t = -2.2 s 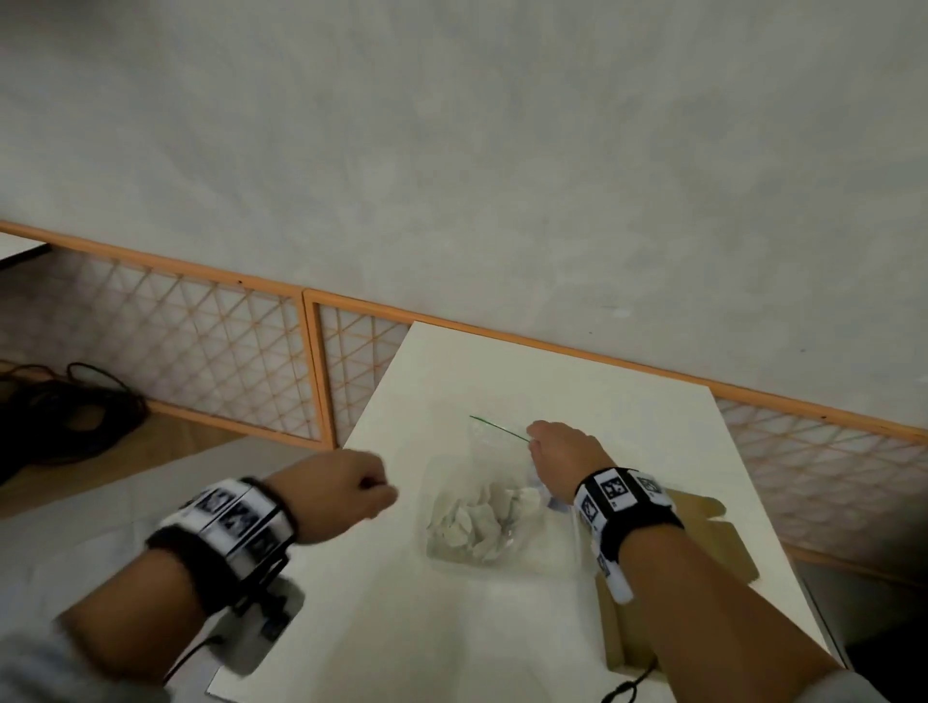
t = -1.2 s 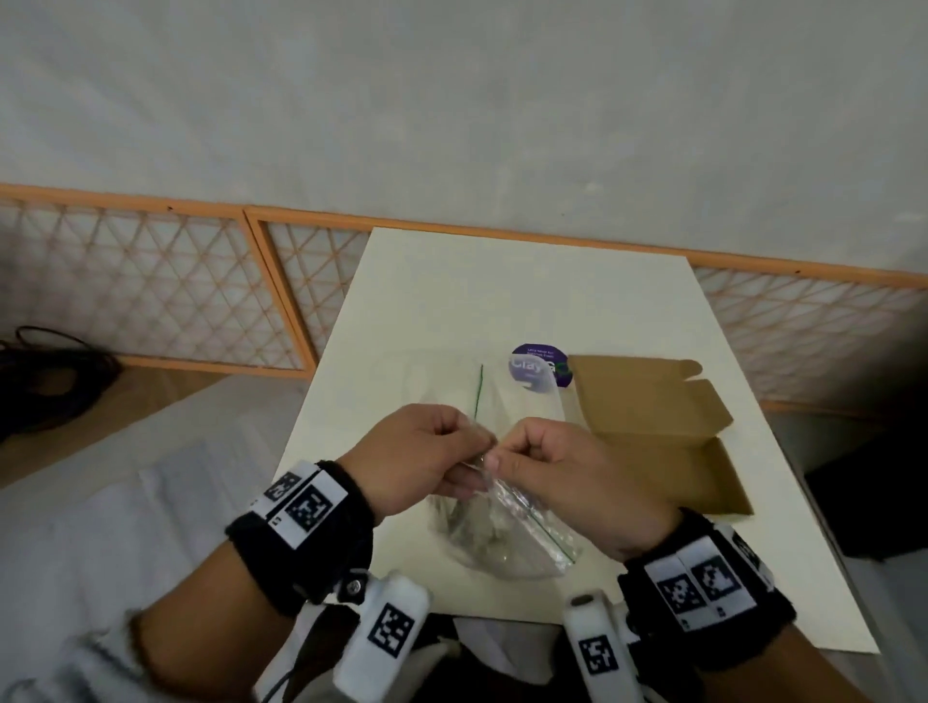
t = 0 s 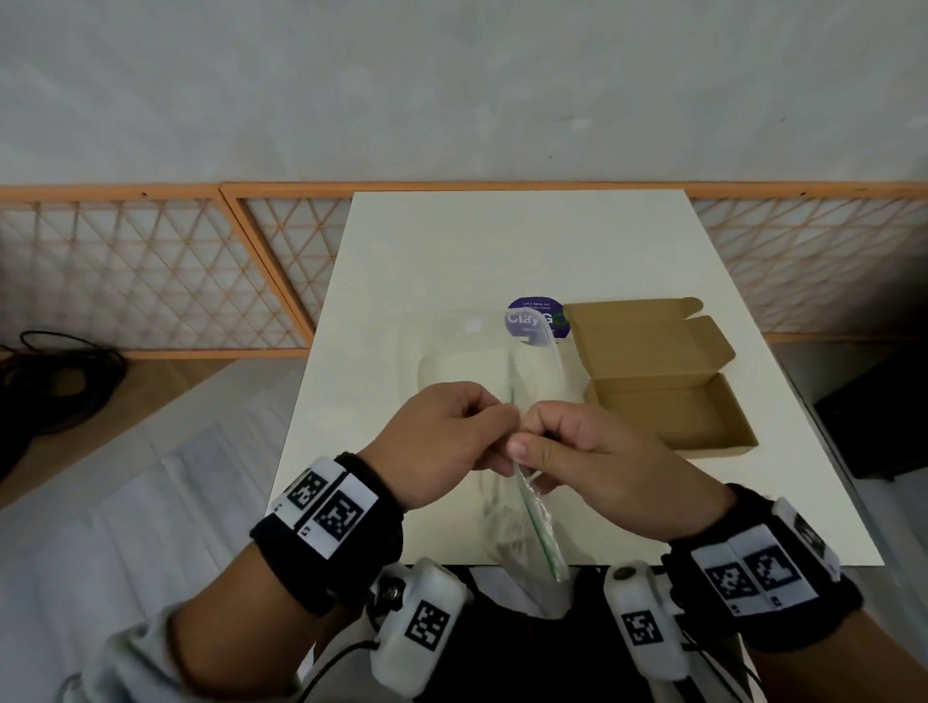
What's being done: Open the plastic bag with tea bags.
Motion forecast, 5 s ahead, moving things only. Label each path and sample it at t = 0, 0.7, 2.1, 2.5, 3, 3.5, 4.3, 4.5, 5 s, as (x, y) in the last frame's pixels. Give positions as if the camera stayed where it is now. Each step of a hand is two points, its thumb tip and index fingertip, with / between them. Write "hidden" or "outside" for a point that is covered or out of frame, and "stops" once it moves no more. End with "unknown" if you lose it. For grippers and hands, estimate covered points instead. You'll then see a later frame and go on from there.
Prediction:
clear zip bag of tea bags: (522, 515) (522, 495) (511, 452) (524, 440) (503, 445) (514, 447) (505, 469) (525, 438) (506, 449)
left hand: (513, 411)/(500, 435) (520, 431)/(512, 438) (439, 427)/(443, 409) (482, 387)/(483, 401) (455, 403)/(467, 422) (451, 393)/(468, 406) (462, 428)/(463, 439) (473, 414)/(487, 412) (465, 408)/(487, 426)
right hand: (517, 442)/(520, 464) (517, 404)/(526, 437) (597, 381)/(566, 383) (564, 413)/(552, 351) (575, 412)/(588, 402) (568, 408)/(565, 440) (564, 433)/(559, 437) (573, 419)/(568, 422) (575, 418)/(554, 411)

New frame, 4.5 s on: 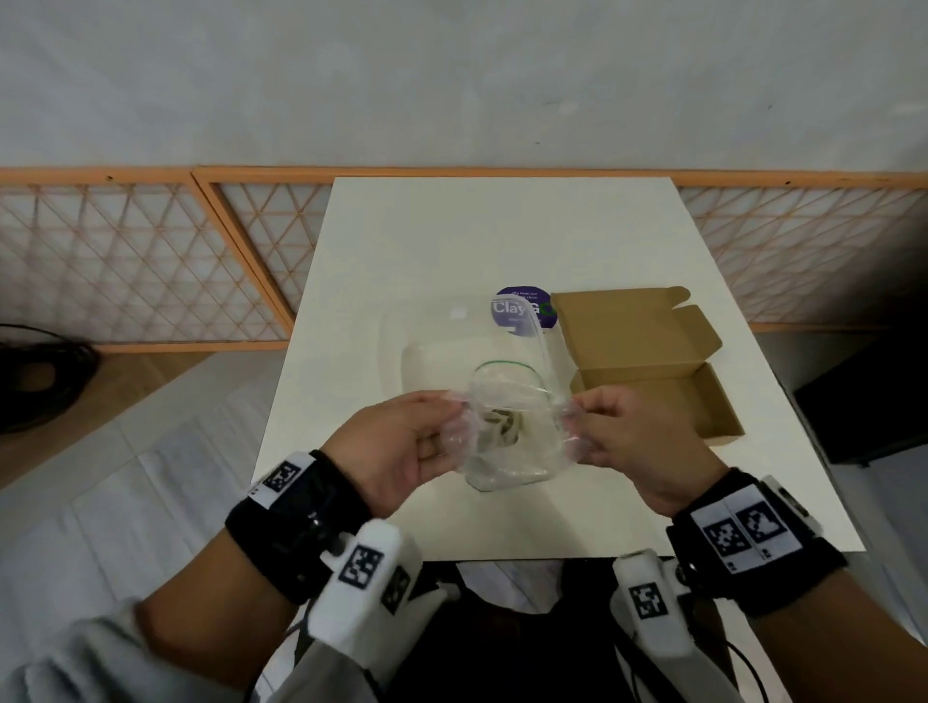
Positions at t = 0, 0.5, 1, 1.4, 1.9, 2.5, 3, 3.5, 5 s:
clear zip bag of tea bags: (512, 432) (492, 444) (495, 432) (493, 443) (498, 446) (508, 446) (497, 434) (495, 439) (491, 470)
left hand: (458, 407)/(473, 405) (450, 402)/(473, 419) (428, 376)/(458, 383) (447, 360)/(456, 393) (442, 426)/(449, 425) (451, 422)/(466, 404) (449, 390)/(466, 396) (435, 417)/(449, 411) (461, 455)/(444, 433)
right hand: (561, 412)/(556, 415) (563, 410)/(541, 403) (538, 443)/(543, 404) (561, 414)/(553, 432) (560, 424)/(543, 419) (558, 426)/(510, 425) (548, 395)/(506, 416) (544, 466)/(542, 449) (528, 448)/(526, 432)

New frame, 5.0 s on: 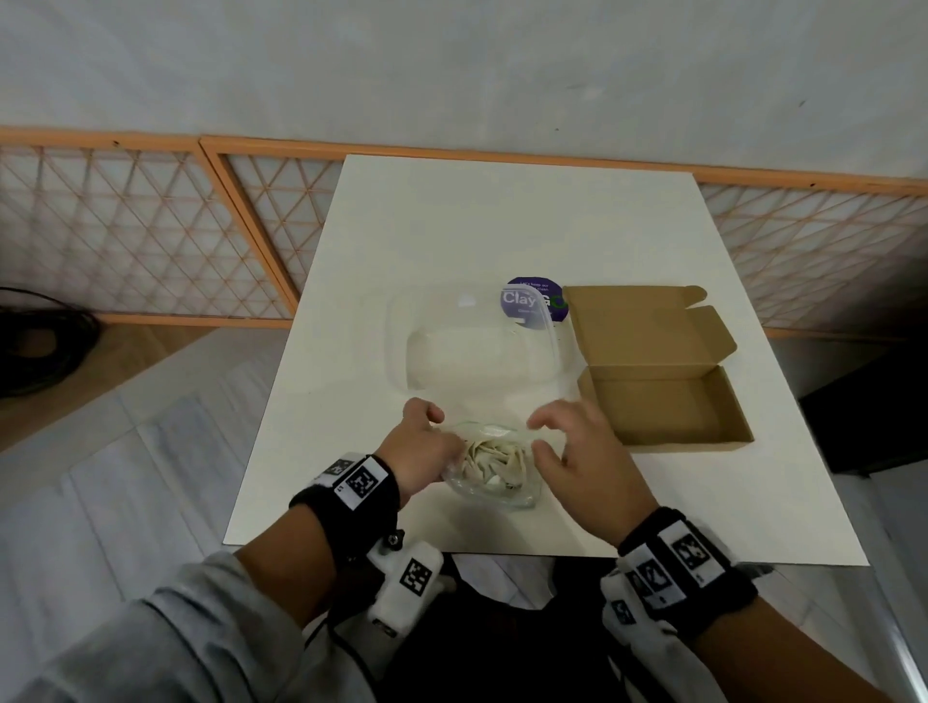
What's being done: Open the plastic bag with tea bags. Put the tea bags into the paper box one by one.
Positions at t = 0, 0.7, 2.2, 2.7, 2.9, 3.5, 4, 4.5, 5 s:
white tea bag: hidden hidden (474, 402) (463, 392) (468, 404) (471, 404) (483, 403) (451, 375) (424, 397)
left hand: (465, 447)/(448, 423) (475, 472)/(468, 414) (460, 401)/(454, 404) (452, 383)/(450, 392) (464, 395)/(456, 395) (456, 379)/(454, 384) (473, 374)/(474, 369) (433, 346)/(436, 354) (417, 360)/(413, 367)
right hand: (534, 444)/(533, 427) (513, 434)/(512, 400) (496, 398)/(516, 416) (499, 388)/(487, 394) (505, 372)/(498, 391) (492, 363)/(483, 389) (470, 382)/(461, 408) (474, 414)/(455, 436) (486, 440)/(492, 446)

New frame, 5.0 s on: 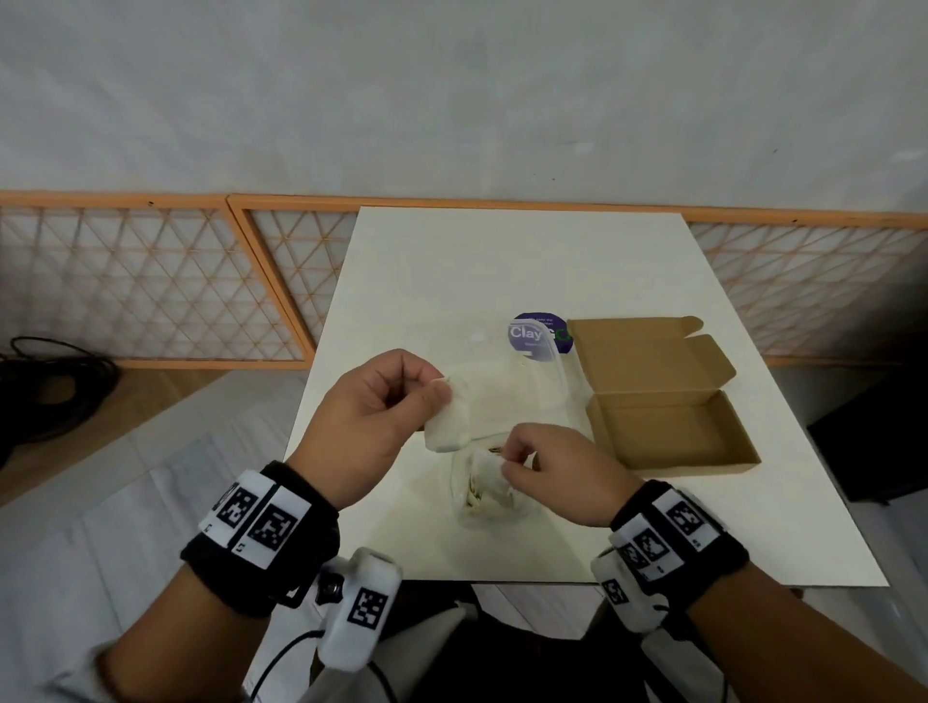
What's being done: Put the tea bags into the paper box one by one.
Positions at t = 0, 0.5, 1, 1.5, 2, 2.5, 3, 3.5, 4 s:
brown cardboard box: (660, 393) (660, 393) (660, 393) (660, 393) (660, 393) (660, 393) (660, 393) (660, 393) (679, 360)
white tea bag: (448, 420) (492, 430) (549, 402) (554, 399) (558, 391) (683, 320) (630, 393) (623, 380) (589, 440)
white tea bag: (493, 475) (532, 376) (538, 345) (560, 374) (560, 372) (666, 319) (628, 394) (621, 380) (592, 435)
left hand: (442, 386)/(438, 394) (482, 423)/(479, 427) (530, 394)/(521, 400) (528, 383)/(527, 385) (523, 364)/(522, 349) (487, 411)/(486, 403) (475, 465)/(475, 463) (475, 463)/(472, 466) (477, 463)/(471, 474)
right hand: (503, 464)/(509, 470) (558, 388)/(559, 386) (562, 343)/(552, 323) (549, 389)/(533, 337) (547, 370)/(539, 338) (662, 346)/(666, 346) (628, 411)/(627, 411) (621, 394)/(634, 410) (596, 463)/(609, 459)

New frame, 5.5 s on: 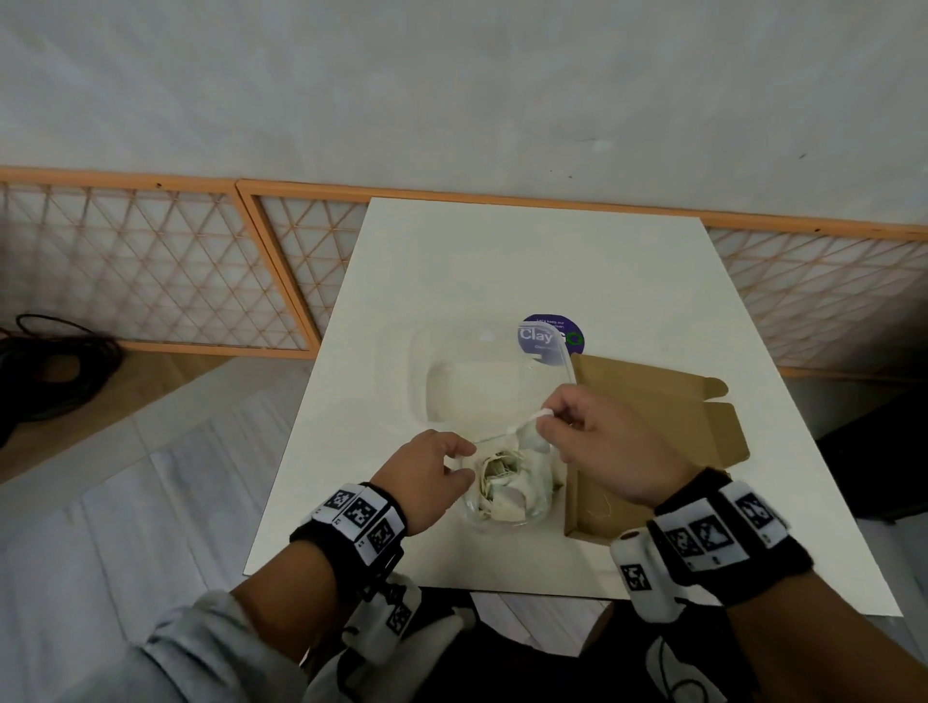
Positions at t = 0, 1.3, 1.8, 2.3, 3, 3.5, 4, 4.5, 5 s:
white tea bag: (531, 432) (536, 385) (521, 397) (484, 395) (488, 431) (540, 470) (517, 418) (544, 473) (551, 447)
white tea bag: hidden (516, 523) (516, 523) (513, 523) (553, 436) (552, 423) (553, 475) (586, 387) (558, 431)
left hand: (469, 465)/(474, 449) (493, 356)/(490, 376) (504, 337)/(503, 335) (472, 367)/(477, 378) (467, 411)/(471, 424) (528, 443)/(533, 451) (498, 389)/(500, 402) (522, 456)/(525, 467) (538, 424)/(550, 427)
right hand: (540, 419)/(546, 433) (557, 376)/(545, 378) (541, 385)/(533, 386) (506, 564)/(504, 501) (566, 428)/(570, 451) (566, 416)/(567, 441) (565, 451)/(566, 453) (608, 364)/(612, 366) (559, 404)/(563, 405)

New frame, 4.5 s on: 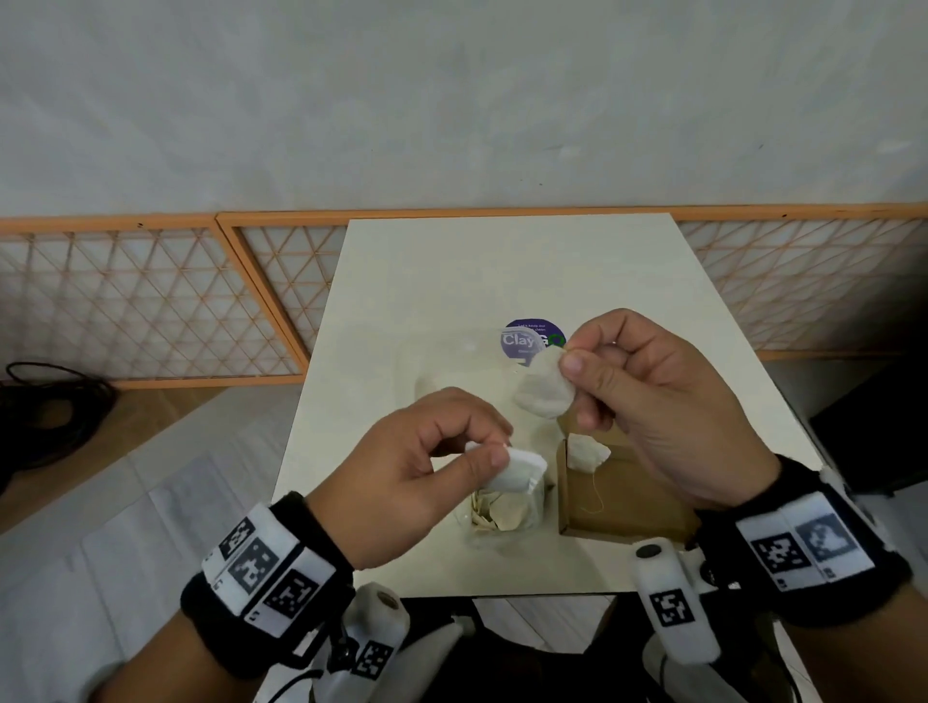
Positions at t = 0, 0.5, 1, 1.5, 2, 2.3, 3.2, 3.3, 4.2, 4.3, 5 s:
clear zip bag of tea bags: (505, 507) (505, 507) (505, 507) (505, 507) (505, 507) (505, 507) (492, 496) (484, 499) (501, 495) stops
white tea bag: (513, 470) (518, 444) (506, 437) (598, 429) (596, 475) (581, 458) (585, 445) (585, 445) hidden hidden hidden
white tea bag: (544, 384) (522, 428) (514, 420) (590, 439) (593, 469) (581, 453) (583, 442) (583, 442) hidden hidden hidden
white tea bag: hidden hidden hidden hidden hidden hidden hidden hidden (516, 445) (514, 436) (478, 402)
left hand: (496, 456)/(500, 466) (508, 424)/(520, 426) (502, 408)/(495, 365) (513, 462)/(506, 461) (496, 497)/(493, 494) (492, 496)/(483, 495) (477, 478)/(469, 474) (464, 476)/(466, 472) (480, 447)/(508, 411) (499, 439)/(514, 416) (482, 380)/(481, 390)
right hand: (568, 361)/(573, 363) (528, 403)/(530, 404) (527, 401)/(529, 397) (611, 423)/(608, 421) (601, 470)/(606, 473) (586, 456)/(592, 456) (509, 485)/(508, 484) (485, 498)/(503, 499) (514, 433)/(516, 432) (517, 425)/(515, 424) (528, 401)/(522, 424)

